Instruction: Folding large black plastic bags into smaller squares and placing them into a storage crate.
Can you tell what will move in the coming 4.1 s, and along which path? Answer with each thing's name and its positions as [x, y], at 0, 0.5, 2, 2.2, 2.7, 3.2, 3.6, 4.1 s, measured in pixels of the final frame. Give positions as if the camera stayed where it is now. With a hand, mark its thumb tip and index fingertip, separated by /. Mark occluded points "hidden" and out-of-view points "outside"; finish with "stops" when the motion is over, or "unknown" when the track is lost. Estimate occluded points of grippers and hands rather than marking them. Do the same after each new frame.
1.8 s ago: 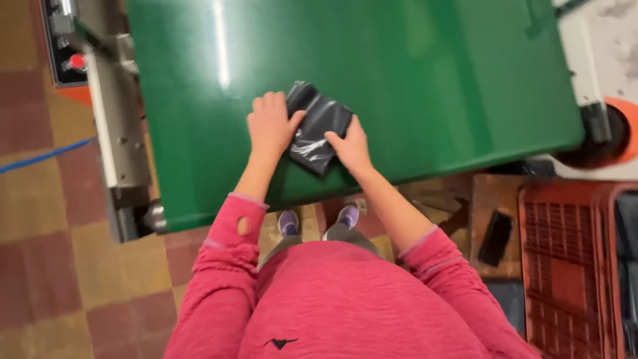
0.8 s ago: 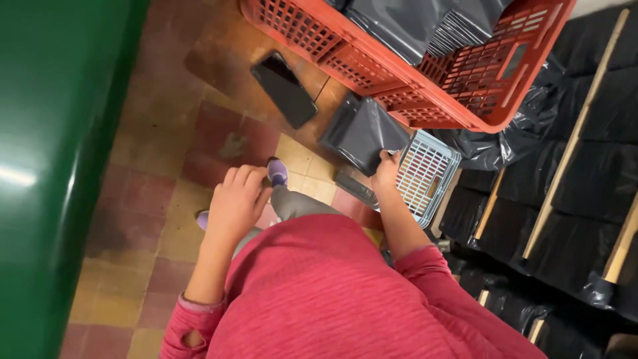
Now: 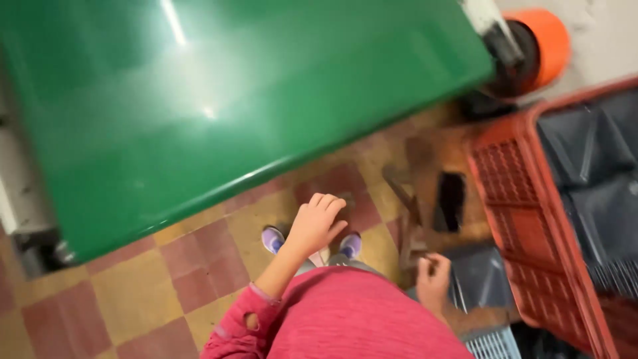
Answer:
black plastic bag: hidden [60, 21] [126, 130] [131, 134] [119, 128] [143, 118] [154, 123] [131, 153]
left hand: [343, 225]/[342, 206] [172, 216]/[142, 193] [28, 87]/[30, 95] [46, 101]/[35, 107] [19, 110]/[77, 114] [12, 114]/[82, 109] [18, 94]/[85, 107] outside/[72, 123]
right hand: [423, 259]/[430, 256] [200, 204]/[193, 168] [137, 66]/[134, 57] [137, 70]/[127, 48] [126, 82]/[116, 64] [169, 92]/[169, 84] [178, 77]/[180, 60] [151, 135]/[141, 134]

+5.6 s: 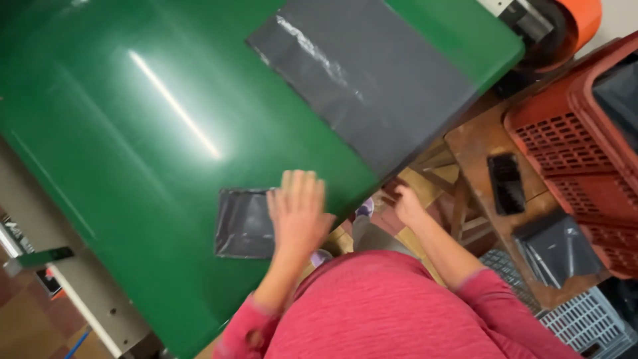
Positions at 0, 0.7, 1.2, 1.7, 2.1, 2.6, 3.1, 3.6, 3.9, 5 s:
black plastic bag: [249, 223] [262, 200] [262, 200] [262, 200] [262, 200] [262, 200] [262, 200] hidden hidden hidden
black plastic bag: [364, 80] [346, 44] [338, 46] [338, 46] [355, 38] [373, 72] [392, 65] [298, 186] [301, 182] [575, 219]
left hand: [329, 217]/[317, 180] [311, 22]/[312, 27] [285, 17]/[278, 25] [278, 47]/[304, 37] [353, 75]/[334, 56] [357, 44]/[363, 72] [371, 42]/[360, 45] [269, 191]/[254, 198] [280, 182]/[257, 179] [503, 218]/[505, 197]
right hand: [390, 187]/[383, 179] [445, 4]/outside outside outside [393, 21]/[388, 13] [396, 88]/[383, 85] [408, 72]/[410, 76] [316, 183]/[310, 169] [314, 185]/[317, 165] [599, 233]/[605, 225]

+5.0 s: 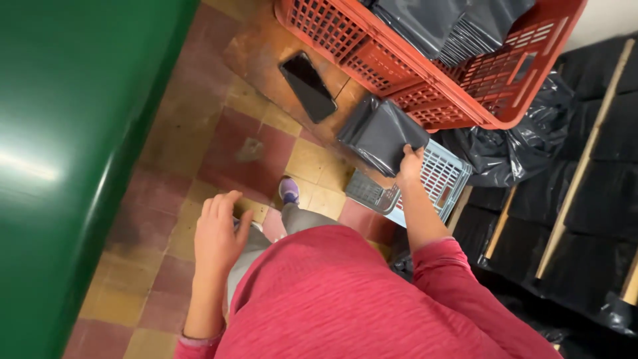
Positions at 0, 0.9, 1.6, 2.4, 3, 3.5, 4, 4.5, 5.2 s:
black plastic bag: [390, 138] [381, 157] stops
black plastic bag: hidden outside outside [25, 287] [18, 289] [42, 293] [93, 272] [90, 240] [98, 262]
black plastic bag: hidden [222, 19] [222, 19] [222, 19] [222, 19] [222, 19] [222, 19] [222, 19] [79, 51]
left hand: [250, 212]/[238, 194] [94, 334]/[27, 357] outside outside outside outside [68, 350]/[69, 347] outside [185, 172]/[183, 147]
right hand: [406, 145]/[412, 135] [122, 299]/[78, 289] [128, 305]/[87, 310] outside outside [16, 305]/[1, 312] [73, 357]/outside [71, 267]/[70, 270] [236, 118]/[227, 115]

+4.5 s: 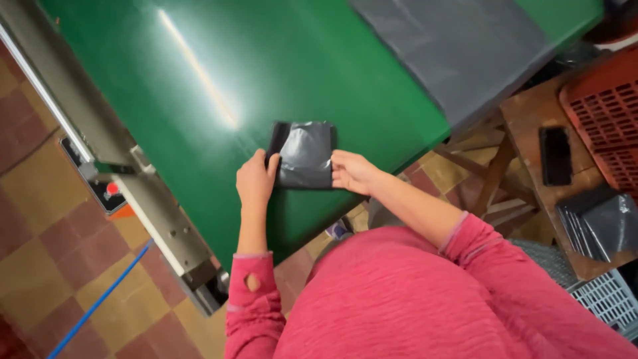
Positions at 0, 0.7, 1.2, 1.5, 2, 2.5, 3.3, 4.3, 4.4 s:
black plastic bag: [303, 156] [289, 177] stops
black plastic bag: [459, 50] [421, 27] outside outside outside outside [449, 48] [430, 75] [387, 110]
left hand: [278, 156]/[264, 163] [495, 120]/[514, 97] outside outside outside outside outside/[480, 8] [448, 54]/[429, 63] [394, 89]/[378, 100]
right hand: [332, 157]/[328, 160] [500, 108]/[488, 104] outside outside outside outside [502, 35]/[486, 27] [461, 69]/[450, 61] [426, 105]/[417, 97]

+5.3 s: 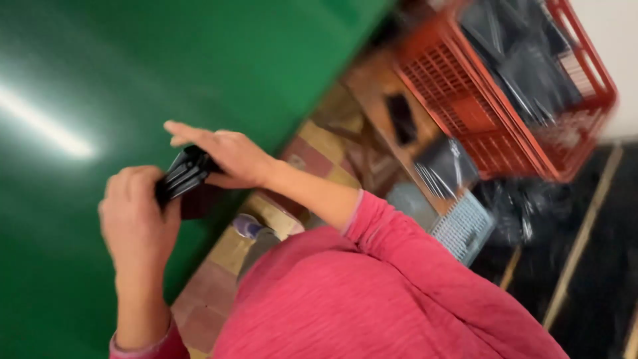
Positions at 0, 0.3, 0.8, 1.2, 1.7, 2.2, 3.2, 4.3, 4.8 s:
black plastic bag: [187, 177] [338, 158] [450, 180] stops
black plastic bag: hidden hidden hidden hidden outside [9, 352] [4, 238] outside [76, 245]
left hand: [173, 193]/[159, 176] [377, 185]/[381, 165] [453, 254]/[448, 245] [430, 261]/[424, 249] [206, 324]/[166, 330] outside outside outside [36, 308]/[45, 297]
right hand: [205, 175]/[176, 126] [396, 171]/[397, 171] [491, 196]/[490, 189] [521, 211]/[533, 212] [242, 262]/[237, 254] [185, 280]/[187, 261] outside [39, 260]/[8, 262] [94, 304]/[59, 310]

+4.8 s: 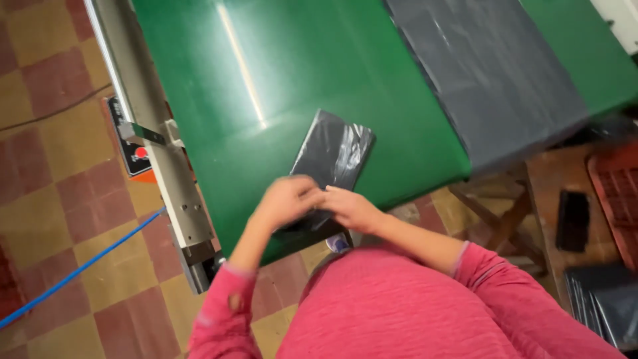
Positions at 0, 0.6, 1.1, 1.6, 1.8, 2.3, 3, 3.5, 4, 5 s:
black plastic bag: [486, 75] [486, 75] [470, 71] [496, 63] [473, 67] [481, 72] [502, 82] [534, 100] [530, 106] [397, 142]
left hand: [318, 196]/[318, 192] [323, 158]/[300, 151] [514, 187]/[543, 170] [534, 37]/[528, 42] outside/[461, 2] [489, 3]/outside [515, 81]/[481, 66] [568, 125]/[551, 123] [562, 72]/[535, 79] [383, 137]/[366, 139]
right hand: [331, 218]/[315, 207] [403, 195]/[388, 204] [517, 180]/[510, 174] outside outside outside [621, 71]/[621, 64] [567, 136]/[566, 121] [596, 108]/[593, 108] [420, 156]/[420, 148]

